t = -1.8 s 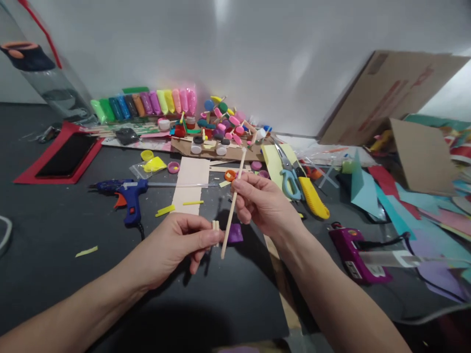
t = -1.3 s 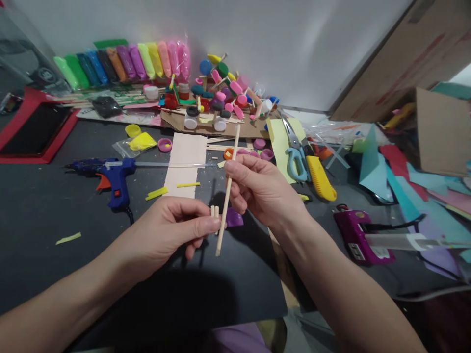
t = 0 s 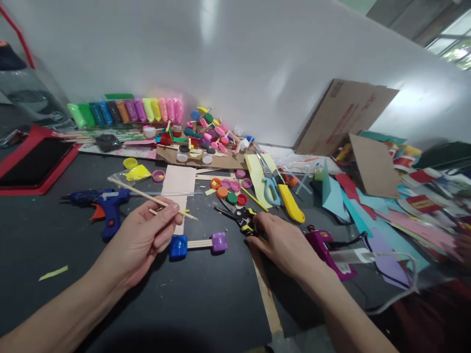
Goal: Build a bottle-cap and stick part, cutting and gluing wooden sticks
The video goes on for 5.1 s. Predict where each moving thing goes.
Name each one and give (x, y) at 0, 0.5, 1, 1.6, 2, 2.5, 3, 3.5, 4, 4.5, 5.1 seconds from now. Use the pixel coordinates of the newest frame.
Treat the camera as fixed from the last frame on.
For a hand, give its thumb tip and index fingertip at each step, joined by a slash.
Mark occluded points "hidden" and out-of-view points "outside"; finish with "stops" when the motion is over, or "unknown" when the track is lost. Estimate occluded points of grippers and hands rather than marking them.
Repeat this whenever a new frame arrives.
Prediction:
long wooden stick: (153, 198) (149, 200) (134, 204) (127, 228) (127, 230) (129, 229) (127, 232) (121, 241) (118, 239) (123, 238) (122, 245)
yellow utility knife: (289, 200) (281, 180) (290, 180) (212, 219) (214, 224) (217, 223) (218, 214) (216, 221) (217, 221) (228, 208) (216, 221)
right hand: (251, 235)/(255, 229) (270, 189)/(276, 183) (281, 185)/(285, 180) (212, 223)/(211, 216) (213, 229)/(209, 224) (215, 229)/(213, 220) (219, 218)/(220, 213) (214, 230)/(213, 218) (217, 225)/(216, 217) (222, 215)/(223, 210) (215, 224)/(215, 222)

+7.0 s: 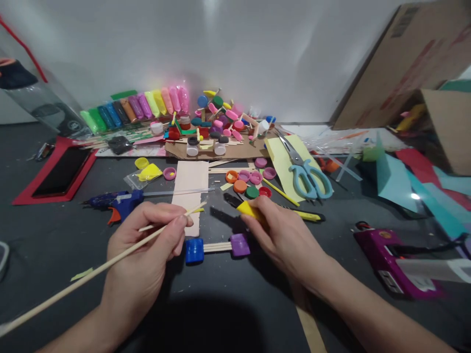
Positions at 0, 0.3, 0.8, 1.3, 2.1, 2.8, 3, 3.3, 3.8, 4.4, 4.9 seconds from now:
long wooden stick: (107, 266) (105, 272) (119, 258) (114, 249) (112, 271) (139, 274) (143, 280) (149, 277) (151, 278) (125, 225) (153, 214)
short wooden stick pieces: (148, 227) (155, 225) (161, 225) (151, 223) hidden hidden hidden hidden hidden hidden hidden
yellow utility knife: (247, 209) hidden (244, 225) hidden (262, 209) (277, 198) hidden hidden (275, 205) (297, 185) (307, 206)
left hand: (185, 215)/(179, 223) (191, 216)/(184, 218) (190, 215)/(186, 218) (186, 213)/(179, 215) (185, 222)/(188, 226) (187, 237)/(195, 240) (186, 239)/(199, 243) (186, 240)/(201, 245) (186, 237)/(202, 241) (190, 212)/(187, 215) (187, 209)/(180, 216)
right hand: (243, 219)/(248, 221) (236, 234)/(236, 226) (240, 225)/(244, 225) (245, 229)/(244, 215) (254, 215)/(255, 214) (266, 205)/(268, 199) (252, 237)/(249, 220) (253, 220)/(253, 213) (258, 215)/(260, 214) (287, 188)/(293, 187) (283, 232)/(291, 217)

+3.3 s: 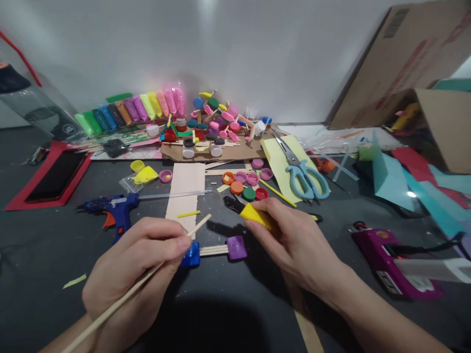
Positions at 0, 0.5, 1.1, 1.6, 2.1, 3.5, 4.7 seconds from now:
long wooden stick: (138, 284) (141, 285) (115, 230) (144, 219) (144, 230) (142, 233) (130, 234)
yellow utility knife: (252, 214) (258, 208) (287, 186) (305, 211) stops
black and yellow snips: (313, 218) (313, 218) (313, 218) (313, 218) (270, 227) (219, 253) (220, 254)
left hand: (179, 244)/(193, 249) (179, 241)/(194, 246) (183, 216)/(181, 218) (179, 213)/(173, 220) (178, 231)/(171, 234) (172, 219)/(168, 233) (169, 216)/(167, 232)
right hand: (248, 222)/(248, 214) (253, 217)/(255, 216) (283, 189)/(289, 188) (280, 233)/(287, 218) (288, 242)/(280, 216) (242, 260)/(234, 239) (238, 262)/(231, 238)

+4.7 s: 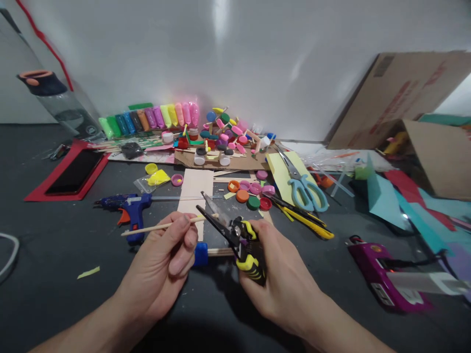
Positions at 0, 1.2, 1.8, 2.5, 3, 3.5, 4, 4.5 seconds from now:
long wooden stick: (163, 227) (164, 227) (173, 228) (175, 226) (178, 230) (176, 230) (185, 220) (133, 231)
black and yellow snips: (244, 244) (250, 245) (249, 245) (248, 245) (249, 246) (253, 249) (252, 262) (263, 245)
left hand: (198, 213)/(189, 229) (203, 218)/(196, 220) (207, 220)/(193, 233) (206, 218)/(199, 226) (209, 226)/(200, 235) (207, 220)/(197, 238) (205, 213)/(194, 237) (188, 215)/(189, 222)
right hand: (246, 263)/(241, 240) (251, 266)/(244, 237) (251, 261)/(249, 245) (249, 261)/(245, 235) (252, 260)/(249, 240) (255, 269)/(247, 247) (260, 293)/(244, 274) (269, 260)/(263, 240)

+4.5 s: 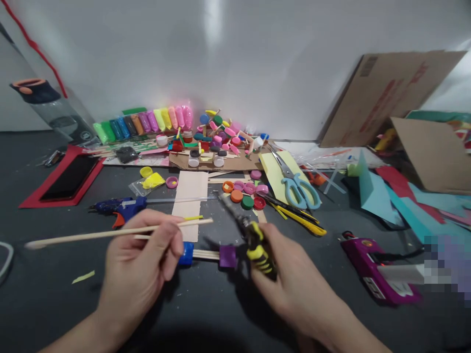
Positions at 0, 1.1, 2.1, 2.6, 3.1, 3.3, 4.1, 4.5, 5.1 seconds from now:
long wooden stick: (121, 232) (171, 221) (165, 220) (183, 223) (179, 225) (174, 229) (182, 229) (179, 226) (177, 224)
short wooden stick pieces: (144, 237) (165, 225) (165, 228) hidden hidden hidden hidden hidden hidden
black and yellow snips: (255, 243) (258, 237) (253, 241) (246, 253) (247, 252) (243, 251) (242, 258) stops
left hand: (176, 215)/(178, 222) (191, 214)/(190, 222) (194, 217)/(192, 220) (193, 220)/(190, 225) (195, 224)/(190, 229) (194, 223)/(195, 227) (203, 231)/(198, 237) (197, 226)/(194, 235) (196, 222)/(187, 240)
right hand: (260, 257)/(255, 238) (256, 251)/(253, 216) (249, 257)/(245, 221) (250, 272)/(241, 236) (251, 267)/(243, 241) (250, 269)/(240, 243) (252, 267)/(241, 249) (245, 268)/(237, 243) (251, 274)/(238, 247)

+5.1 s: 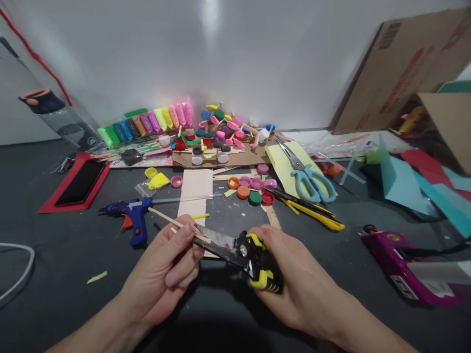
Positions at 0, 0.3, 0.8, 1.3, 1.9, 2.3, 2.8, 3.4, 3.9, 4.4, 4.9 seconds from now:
long wooden stick: (179, 225) (172, 219) (180, 223) (123, 225) (136, 216) (174, 219) (182, 226) (180, 229) (188, 231) (176, 230) (181, 232)
short wooden stick pieces: hidden (170, 229) (176, 229) (155, 238) (158, 232) (173, 227) hidden hidden hidden hidden hidden
black and yellow snips: (250, 256) (254, 262) (263, 252) (259, 254) (263, 245) (258, 252) (255, 256) (254, 257) (253, 258) (251, 260) (255, 259)
left hand: (198, 222)/(191, 241) (199, 222)/(194, 236) (202, 222)/(202, 236) (192, 230)/(188, 235) (193, 224)/(189, 229) (200, 220)/(196, 236) (200, 225)/(197, 239) (200, 232)/(200, 234) (204, 235)/(199, 245) (201, 237)/(193, 244) (202, 239)/(198, 240)
right hand: (261, 274)/(246, 246) (265, 281)/(247, 254) (266, 265)/(254, 243) (273, 261)/(259, 244) (275, 257)/(262, 240) (269, 258)/(258, 241) (265, 263)/(254, 244) (259, 269)/(250, 245) (265, 268)/(251, 251) (259, 272)/(248, 253) (257, 271)/(249, 252)

